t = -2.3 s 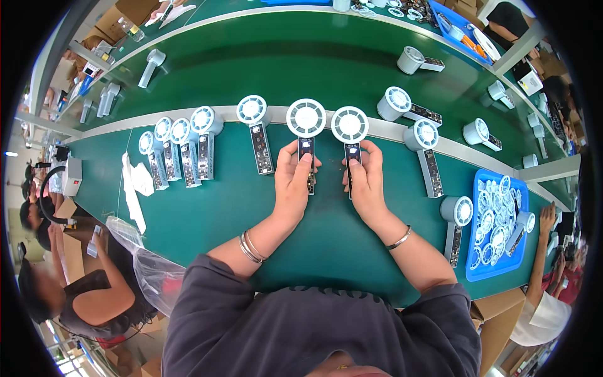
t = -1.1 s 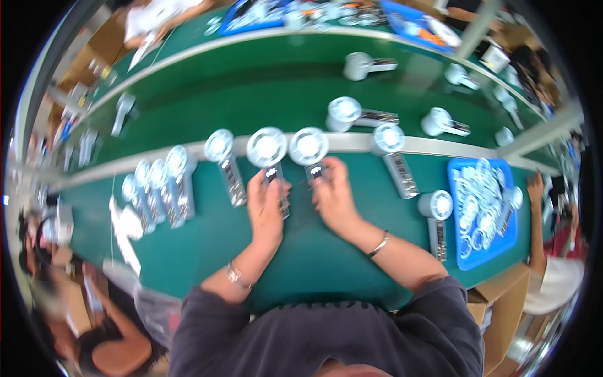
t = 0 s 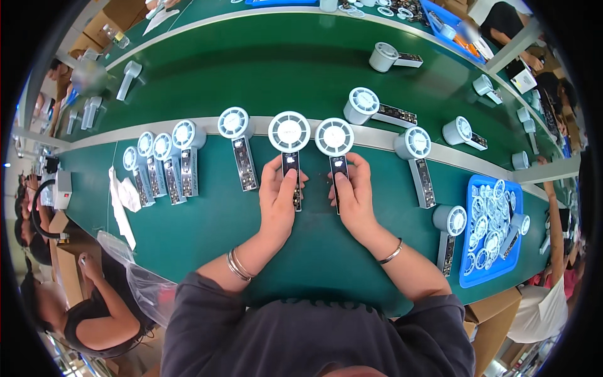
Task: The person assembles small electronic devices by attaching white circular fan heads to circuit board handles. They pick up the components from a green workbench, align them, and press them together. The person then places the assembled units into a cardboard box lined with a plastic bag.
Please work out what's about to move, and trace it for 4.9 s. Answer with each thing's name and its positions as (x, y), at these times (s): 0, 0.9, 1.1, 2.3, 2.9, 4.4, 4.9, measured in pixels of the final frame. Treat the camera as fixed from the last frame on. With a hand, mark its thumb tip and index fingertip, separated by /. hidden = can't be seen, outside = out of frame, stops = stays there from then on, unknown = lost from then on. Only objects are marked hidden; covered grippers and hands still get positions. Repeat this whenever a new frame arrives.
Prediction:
pale blue handheld fan: (290, 149) (298, 146) (296, 146) (290, 148) (278, 151) (280, 152) (275, 151)
left hand: (292, 172)/(290, 157) (297, 169)/(294, 153) (295, 170)/(293, 155) (289, 175)/(286, 158) (276, 182)/(274, 164) (280, 178)/(275, 162) (278, 177)/(273, 162)
right hand: (339, 176)/(344, 155) (341, 172)/(345, 154) (341, 171)/(344, 153) (331, 170)/(343, 150) (327, 172)/(339, 153) stops

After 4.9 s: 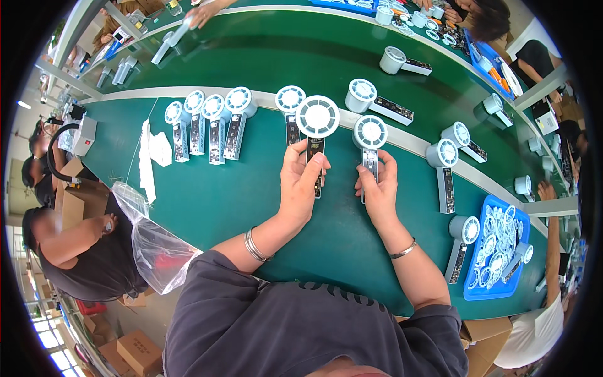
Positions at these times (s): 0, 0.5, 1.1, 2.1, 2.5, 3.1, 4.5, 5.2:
pale blue handheld fan: (317, 135) (310, 136) (442, 166) (442, 243) (442, 243) (433, 232) (511, 211) (511, 211)
pale blue handheld fan: (370, 148) (330, 146) (361, 144) stops
pale blue handheld fan: (372, 100) (372, 100) (372, 100) (388, 148) (420, 184) (462, 190) stops
pale blue handheld fan: (444, 169) (444, 169) (444, 169) (444, 169) (444, 169) (443, 171) (499, 219) (499, 219)
pale blue handheld fan: (461, 242) (461, 242) (461, 242) (495, 199) (512, 216) (516, 224) stops
pale blue handheld fan: (401, 62) (401, 62) (401, 62) (401, 62) (401, 62) (401, 62) (370, 50) (470, 215)
left hand: (319, 155)/(316, 143) (299, 152)/(321, 152) (417, 181)/(422, 165) (376, 171)/(387, 169) (413, 207)/(413, 208) (434, 192)/(459, 190) (355, 55)/(361, 44) (466, 195)/(470, 203)
right hand: (361, 168)/(373, 154) (324, 154)/(338, 146) (432, 196)/(433, 186) (484, 216)/(490, 211) (504, 229)/(506, 230) (419, 264)/(441, 248) (474, 171)/(492, 154) (503, 211)/(512, 209)

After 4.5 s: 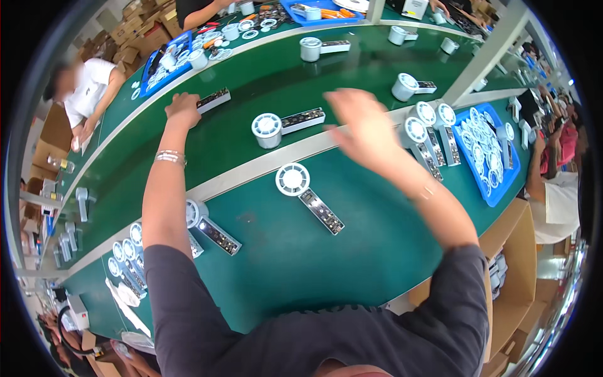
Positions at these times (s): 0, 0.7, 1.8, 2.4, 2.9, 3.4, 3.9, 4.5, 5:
pale blue handheld fan: (207, 224) (207, 224) (195, 222) (260, 275) (300, 287) (316, 294) outside (371, 184) (396, 115)
pale blue handheld fan: (191, 245) (191, 245) (179, 208) (205, 294) (224, 320) (236, 328) (112, 349) (173, 230) (214, 201)
pale blue handheld fan: (200, 106) (380, 174) (376, 154) stops
left hand: (198, 115)/(197, 102) (364, 157)/(376, 159) (198, 218)/(189, 222) (214, 318)/(197, 293) (226, 345)/(217, 323) (234, 350)/(227, 326) (155, 363)/(127, 356) (196, 249)/(182, 231) (230, 223)/(215, 203)
right hand: (354, 130)/(356, 100) (414, 139)/(424, 128) (235, 235)/(241, 216) (311, 267)/(319, 258) (345, 291)/(348, 272) (354, 298)/(359, 279) (436, 364)/(462, 292) (383, 197)/(364, 186) (405, 134)/(391, 148)

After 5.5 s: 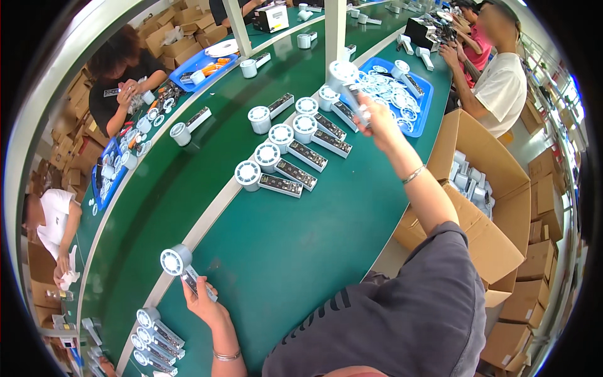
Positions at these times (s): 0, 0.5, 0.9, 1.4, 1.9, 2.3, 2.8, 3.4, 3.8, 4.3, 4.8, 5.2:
pale blue handheld fan: (349, 86) (404, 79) stops
right hand: (359, 95)/(356, 113) (407, 86)/(404, 97) (412, 88)/(405, 94) (412, 89)/(405, 95) (413, 87)/(408, 96) (409, 86)/(404, 94) (410, 86)/(401, 92) (411, 89)/(405, 94) (417, 89)/(408, 93) (417, 85)/(408, 92) (404, 84)/(417, 82) (222, 214)/(227, 206)

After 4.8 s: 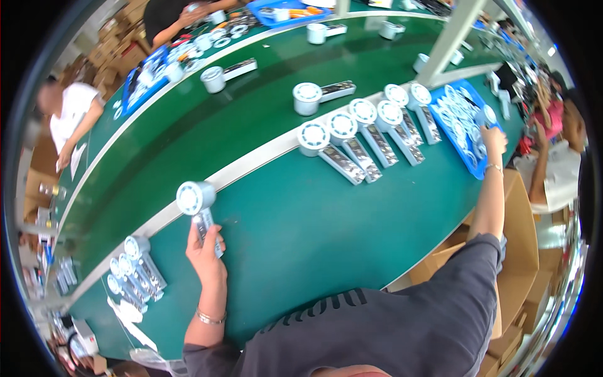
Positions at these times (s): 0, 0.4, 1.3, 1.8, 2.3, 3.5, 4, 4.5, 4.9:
pale blue handheld fan: (487, 121) (487, 124) (485, 135) stops
pale blue handheld fan: (200, 208) (200, 196) (277, 205) (261, 223) (294, 209) (327, 173) (402, 220) (405, 171) (229, 138)
pale blue handheld fan: (224, 75) (224, 75) (224, 75) (211, 84) (197, 204) (259, 265) (261, 264) (257, 266) (255, 267)
left hand: (215, 225)/(205, 211) (217, 219)/(204, 203) (200, 123)/(174, 110) (211, 84)/(196, 79) (191, 210)/(183, 169) (260, 276)/(256, 235) stops
right hand: (486, 124)/(497, 128) (276, 170)/(279, 159) (289, 230)/(284, 220) (287, 245)/(273, 219) (321, 238)/(308, 204) (334, 249)/(325, 229) (388, 266)/(386, 244) (381, 284)/(390, 215) (250, 167)/(242, 160)

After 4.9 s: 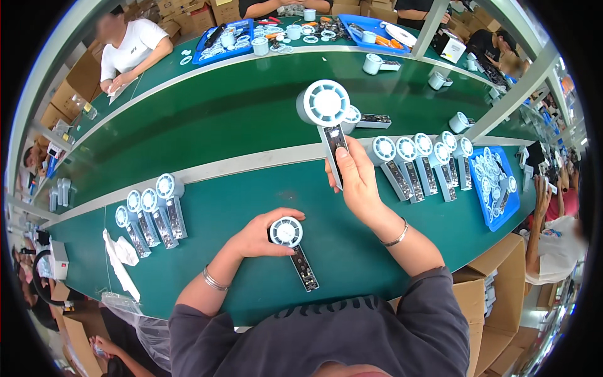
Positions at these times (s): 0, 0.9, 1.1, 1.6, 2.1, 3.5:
pale blue handheld fan: (329, 120) (267, 109) (256, 103) (251, 96) (256, 91) (239, 90)
pale blue handheld fan: (291, 246) (293, 247) (293, 248) (294, 249) (295, 246) (344, 175)
left hand: (292, 254)/(300, 218) (295, 256)/(304, 218) (296, 256)/(304, 219) (296, 259)/(307, 220) (295, 251)/(299, 215) (262, 99)/(244, 90)
right hand: (341, 149)/(328, 143) (286, 128)/(283, 129) (271, 118)/(273, 122) (261, 115)/(266, 114) (257, 108)/(271, 103) (351, 206)/(355, 177)

